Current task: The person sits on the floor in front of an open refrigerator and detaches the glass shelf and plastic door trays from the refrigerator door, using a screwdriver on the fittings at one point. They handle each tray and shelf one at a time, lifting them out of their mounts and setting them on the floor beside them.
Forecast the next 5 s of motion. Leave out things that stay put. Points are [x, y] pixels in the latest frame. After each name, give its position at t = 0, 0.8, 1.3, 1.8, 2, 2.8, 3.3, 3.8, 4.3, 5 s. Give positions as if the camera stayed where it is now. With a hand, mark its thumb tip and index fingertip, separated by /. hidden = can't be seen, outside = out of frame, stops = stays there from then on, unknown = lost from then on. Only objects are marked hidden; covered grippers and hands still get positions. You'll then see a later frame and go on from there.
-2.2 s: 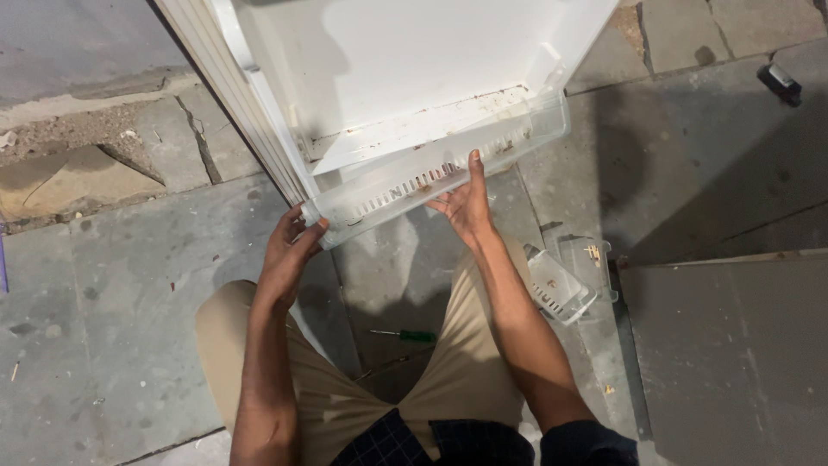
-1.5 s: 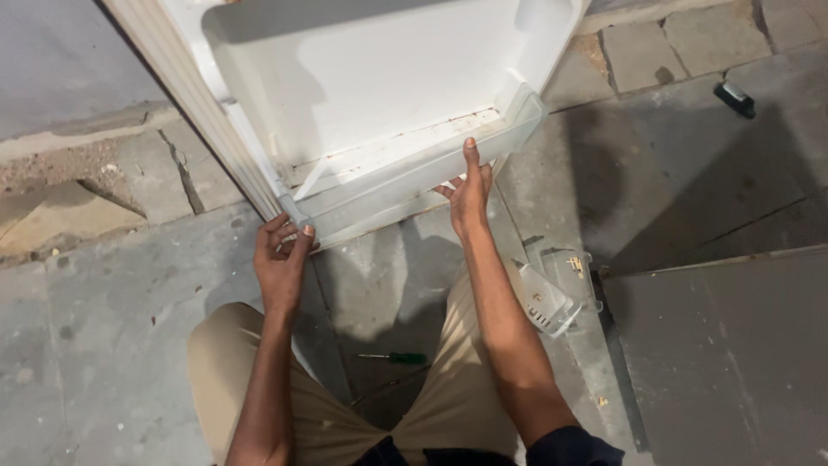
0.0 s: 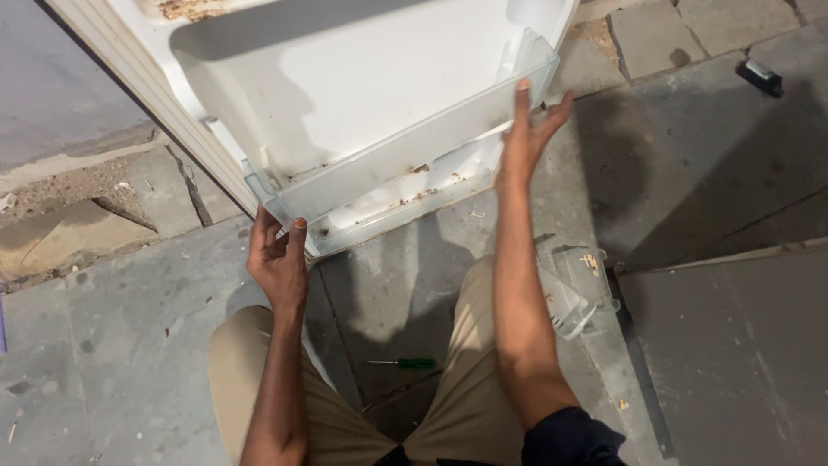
long clear plastic door tray: [408, 155] [402, 152] [405, 159] [408, 159] [407, 155] [411, 146] [408, 136] [421, 120] [412, 134] [414, 130]
left hand: [298, 223]/[263, 202] [292, 228]/[260, 205] [296, 229]/[263, 205] [296, 228]/[266, 204] [297, 228]/[268, 205] [253, 205]/[262, 202] [214, 169]/[224, 181] [222, 173]/[237, 183] [251, 192]/[246, 196] [244, 184]/[245, 199]
right hand: [522, 85]/[569, 92] [536, 64]/[551, 54] [550, 68]/[549, 80] [556, 63]/[549, 84] [555, 60]/[549, 82] [543, 69]/[540, 84] [540, 65]/[536, 90] [557, 64]/[559, 70] [548, 77]/[550, 81] [544, 78]/[550, 84]

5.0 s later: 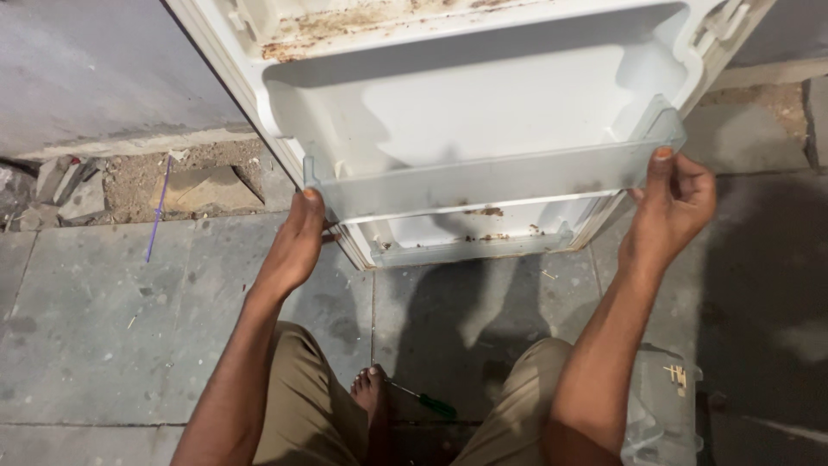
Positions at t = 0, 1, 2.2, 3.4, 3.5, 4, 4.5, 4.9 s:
long clear plastic door tray: [489, 179] [476, 185] [487, 193] [494, 203] [491, 207] [480, 215] [473, 218] [462, 222]
left hand: [318, 194]/[321, 205] [317, 170]/[323, 186] [359, 196]/[358, 208] [348, 185]/[332, 205] [351, 188]/[332, 207] [354, 197]/[338, 203] [352, 200]/[336, 205] [345, 202]/[342, 199]
right hand: [662, 153]/[672, 160] [680, 138]/[654, 144] [683, 133]/[668, 139] [664, 147]/[658, 153] [660, 149]/[652, 157] [656, 153]/[648, 155] [643, 160]/[627, 151] [656, 188]/[632, 195]

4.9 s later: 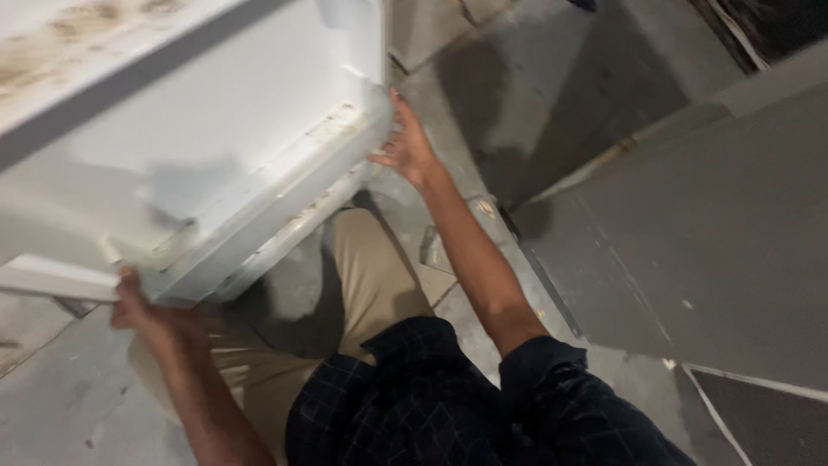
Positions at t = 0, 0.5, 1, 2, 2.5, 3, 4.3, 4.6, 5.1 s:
long clear plastic door tray: [274, 210] [295, 207] [291, 205] [240, 244] [221, 258] hidden hidden hidden [245, 204]
small slotted clear plastic tray: [437, 250] [452, 251] [460, 254] [438, 266] stops
left hand: [131, 273]/[122, 271] [121, 287]/[120, 260] [117, 290]/[120, 266] unknown
right hand: [396, 97]/[384, 108] [456, 249]/[462, 242] [481, 269]/[495, 270] [486, 320]/[485, 314] [456, 292]/[453, 288] [391, 284]/[389, 277] [369, 294]/[363, 294] [374, 289]/[372, 290] [351, 294]/[344, 291]

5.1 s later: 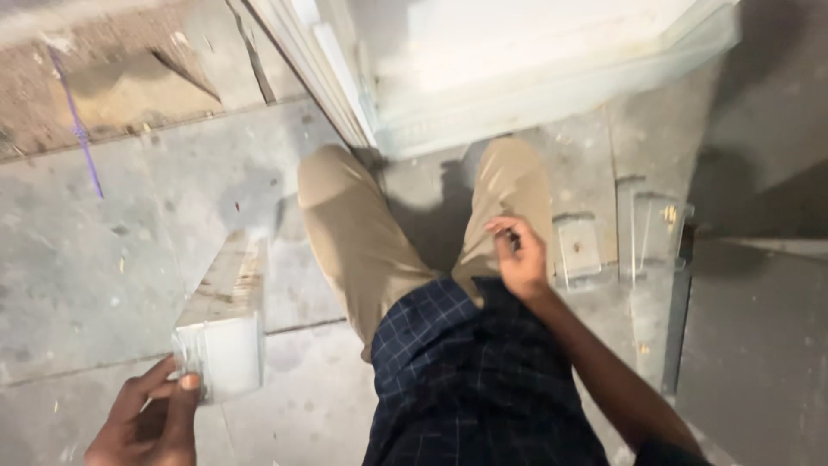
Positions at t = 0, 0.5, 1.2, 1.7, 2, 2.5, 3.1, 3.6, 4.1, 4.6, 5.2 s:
left hand: [190, 382]/[176, 365] [314, 310]/[347, 237] [454, 227]/[415, 141] [479, 157]/[504, 106] [461, 54]/outside unknown
right hand: [496, 229]/[493, 223] [373, 254]/[384, 202] [515, 117]/[561, 39] outside outside unknown

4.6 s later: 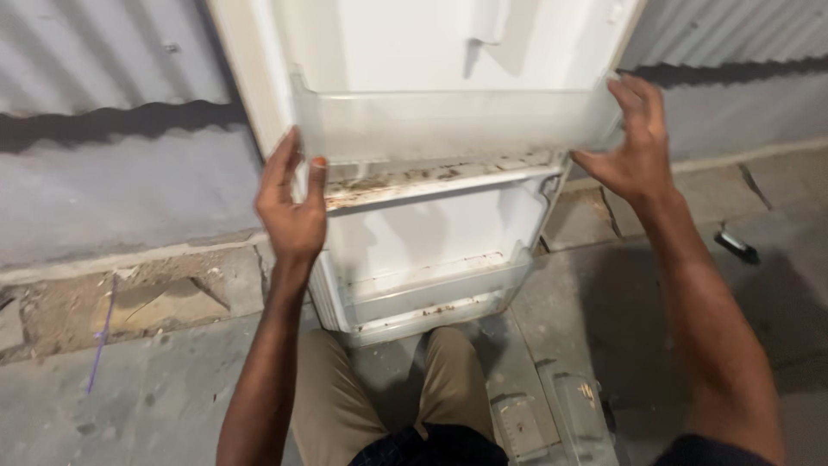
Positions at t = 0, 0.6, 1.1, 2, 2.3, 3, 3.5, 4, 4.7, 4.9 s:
long stained clear plastic door tray: [455, 126] [447, 95] [451, 94] [442, 164] [441, 164] [447, 168] [443, 170] [452, 167] [457, 173] [452, 177]
left hand: [322, 161]/[296, 128] [312, 139]/[282, 105] [313, 138]/[288, 102] [360, 171]/[306, 115] [365, 188]/[316, 133] [364, 188]/[315, 133] [368, 189]/[318, 134] [364, 161]/[314, 73] [384, 165]/[364, 162] [383, 165]/[368, 165]
right hand: [576, 150]/[613, 88] [579, 115]/[611, 40] [578, 116]/[609, 52] [555, 171]/[577, 110] [553, 176]/[576, 117] [566, 134]/[605, 85] [553, 162]/[587, 108] [536, 166]/[580, 105] [572, 122]/[626, 63] [562, 152]/[600, 96]

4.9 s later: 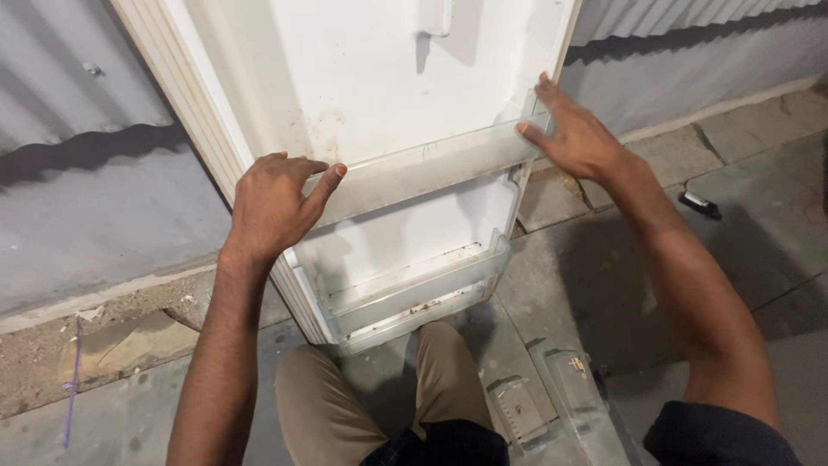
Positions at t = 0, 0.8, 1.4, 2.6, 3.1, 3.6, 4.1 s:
long stained clear plastic door tray: [417, 172] [411, 181] [412, 190] [417, 185] [419, 194] stops
left hand: [340, 172]/[325, 172] [322, 145]/[308, 124] [353, 153]/[332, 123] [341, 168]/[318, 141] [292, 335]/[323, 339] [285, 351]/[335, 341] [303, 371]/[334, 357]
right hand: [522, 135]/[552, 75] [503, 164]/[526, 108] [499, 169]/[523, 113] [523, 151]/[547, 109] [506, 289]/[466, 297] [444, 319]/[410, 337] [423, 317]/[396, 330]

